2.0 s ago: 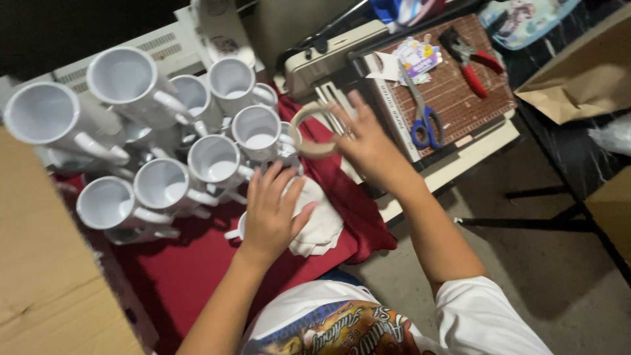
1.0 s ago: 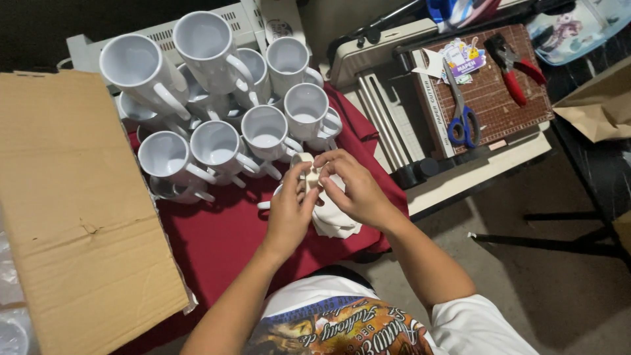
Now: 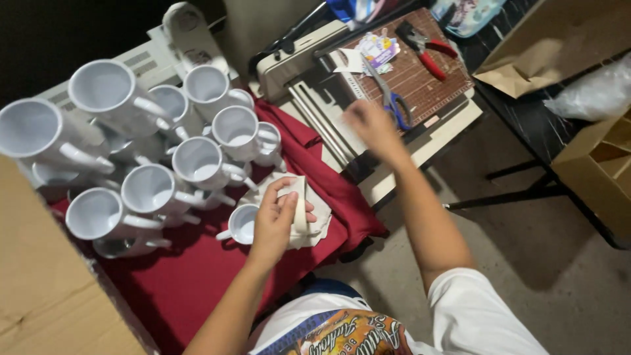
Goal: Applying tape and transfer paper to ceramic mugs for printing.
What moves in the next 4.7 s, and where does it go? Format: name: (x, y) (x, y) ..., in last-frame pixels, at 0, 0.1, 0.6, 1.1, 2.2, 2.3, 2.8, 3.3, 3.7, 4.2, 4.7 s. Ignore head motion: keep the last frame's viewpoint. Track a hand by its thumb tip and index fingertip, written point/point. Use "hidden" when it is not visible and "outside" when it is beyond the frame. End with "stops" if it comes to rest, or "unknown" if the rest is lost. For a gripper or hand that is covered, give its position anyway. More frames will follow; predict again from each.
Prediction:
masking tape roll: (297, 205) (315, 200) (326, 187) (255, 191) (204, 232) (197, 234) (209, 239) (213, 244) (214, 245) (220, 245) (228, 231)
blue-handled scissors: (387, 96) (388, 91) (379, 91) (301, 150) (223, 188) (248, 184) (259, 195) (262, 196) (264, 196) (264, 200) (233, 168)
left hand: (294, 195)/(294, 181) (309, 192)/(310, 178) (320, 179)/(323, 164) (241, 184)/(240, 165) (190, 220)/(190, 197) (185, 223)/(181, 201) (204, 229)/(199, 204) (209, 234)/(203, 208) (210, 234)/(206, 208) (217, 235)/(214, 208) (228, 226)/(222, 198)
right hand: (342, 119)/(348, 115) (379, 106)/(390, 102) (386, 112)/(393, 98) (308, 173)/(299, 145) (262, 225)/(260, 178) (298, 227)/(291, 175) (305, 234)/(309, 181) (304, 206)/(292, 177) (306, 214)/(292, 176) (317, 234)/(300, 181) (230, 204)/(236, 184)

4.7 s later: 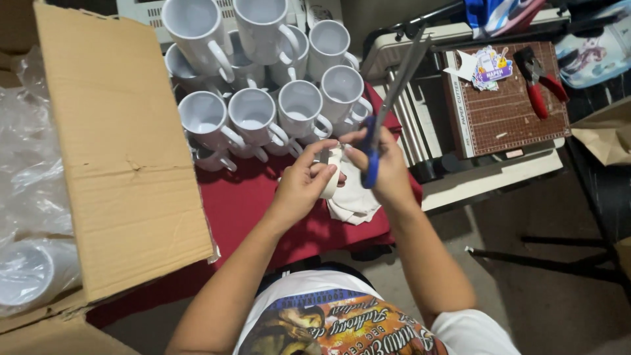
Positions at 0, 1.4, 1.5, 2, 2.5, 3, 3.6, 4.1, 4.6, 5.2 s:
masking tape roll: (329, 175) (297, 161) (300, 162) (317, 157) (318, 163) (319, 178) (304, 169) (317, 176) stops
blue-handled scissors: (382, 116) (351, 151) (365, 148) (353, 129) (347, 128) (345, 126) (383, 161) stops
left hand: (334, 169)/(336, 144) (300, 162)/(289, 134) (304, 164)/(295, 138) (325, 171)/(320, 144) (320, 172)/(318, 146) (324, 173)/(327, 151) (300, 158)/(303, 143) (317, 171)/(321, 148) (321, 169)/(324, 151) (322, 169)/(325, 152)
right hand: (347, 151)/(356, 136) (336, 162)/(346, 151) (351, 160)/(363, 157) (335, 157)/(341, 144) (330, 159)/(336, 146) (326, 158)/(339, 146) (396, 208)/(414, 173) (397, 205)/(418, 166) (393, 203)/(416, 163) (400, 199)/(417, 166)

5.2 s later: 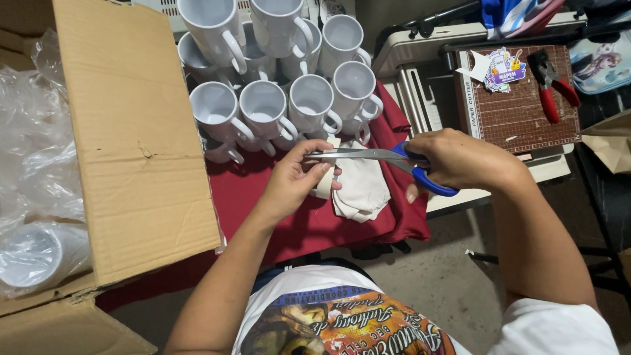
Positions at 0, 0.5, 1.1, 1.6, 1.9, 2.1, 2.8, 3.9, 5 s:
masking tape roll: (322, 176) (323, 176) (334, 173) (312, 159) (309, 166) (313, 165) (436, 131) (494, 101) (479, 111)
blue-handled scissors: (390, 157) (393, 158) (386, 116) (374, 148) (348, 156) (344, 157) (498, 147) (508, 130) (508, 130)
small piece of tape: hidden hidden (341, 147) (353, 152) (334, 160) hidden hidden hidden hidden
left hand: (327, 166)/(331, 149) (329, 171)/(333, 151) (338, 171)/(340, 149) (315, 166)/(308, 135) (312, 169)/(305, 141) (315, 169)/(310, 142) (433, 157)/(453, 139) (427, 131)/(431, 119) (328, 33)/(326, 30)
right hand: (404, 198)/(422, 165) (415, 183)/(421, 162) (350, 154)/(359, 138) (352, 155)/(362, 152) (334, 168)/(345, 167) (331, 169)/(342, 164) (475, 166)/(482, 156) (460, 76)/(470, 63) (338, 52)/(335, 44)

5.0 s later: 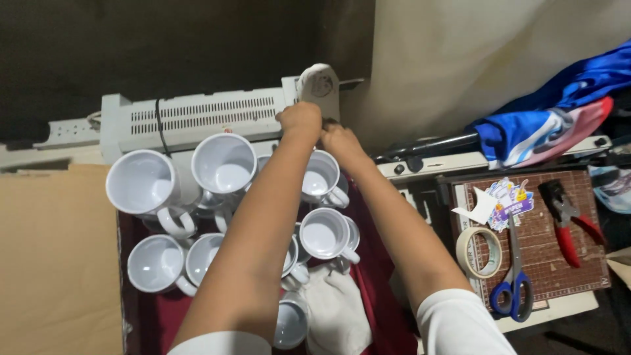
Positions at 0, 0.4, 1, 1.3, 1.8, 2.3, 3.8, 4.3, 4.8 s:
white ceramic mug: (288, 323) (288, 323) (288, 323) (288, 323) (288, 323) (288, 323) outside outside outside
transfer paper strip: (319, 96) (319, 96) (328, 88) (358, 109) (373, 277) (333, 334) outside outside outside
small piece of tape: hidden hidden hidden hidden hidden hidden (303, 309) (318, 345) (331, 335)
left hand: (309, 123)/(308, 118) (310, 125)/(307, 117) (266, 171)/(239, 148) (273, 167)/(254, 124) (305, 260)/(300, 247) (252, 321)/(247, 301) outside outside outside
right hand: (321, 144)/(319, 134) (318, 141)/(318, 136) (371, 103)/(367, 98) (433, 129)/(424, 125) (462, 268)/(490, 243) (356, 325)/(354, 319) outside outside/(325, 341) outside/(323, 328)

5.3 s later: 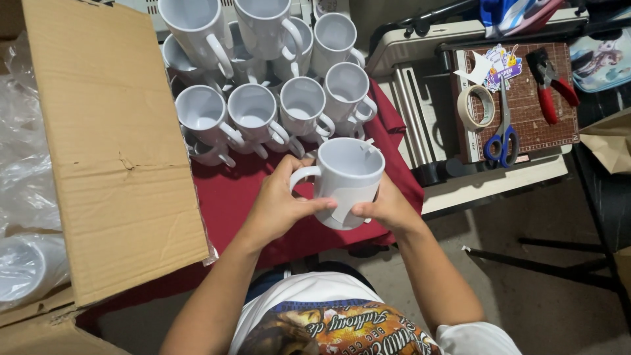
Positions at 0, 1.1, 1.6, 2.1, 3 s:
white ceramic mug: (347, 182) (333, 157) (327, 164) (326, 158) (309, 155)
transfer paper strip: (349, 197) (333, 171) (321, 172) (321, 166) (307, 169)
small piece of tape: (369, 145) (368, 130) (357, 132) (368, 113) hidden
left hand: (333, 203)/(312, 168) (324, 191)/(307, 144) (319, 207)/(297, 143) (330, 201)/(299, 141) (322, 179)/(293, 139)
right hand: (355, 207)/(348, 157) (353, 188)/(341, 139) (366, 133)/(359, 128) (378, 119)/(375, 117) (328, 169)/(330, 158)

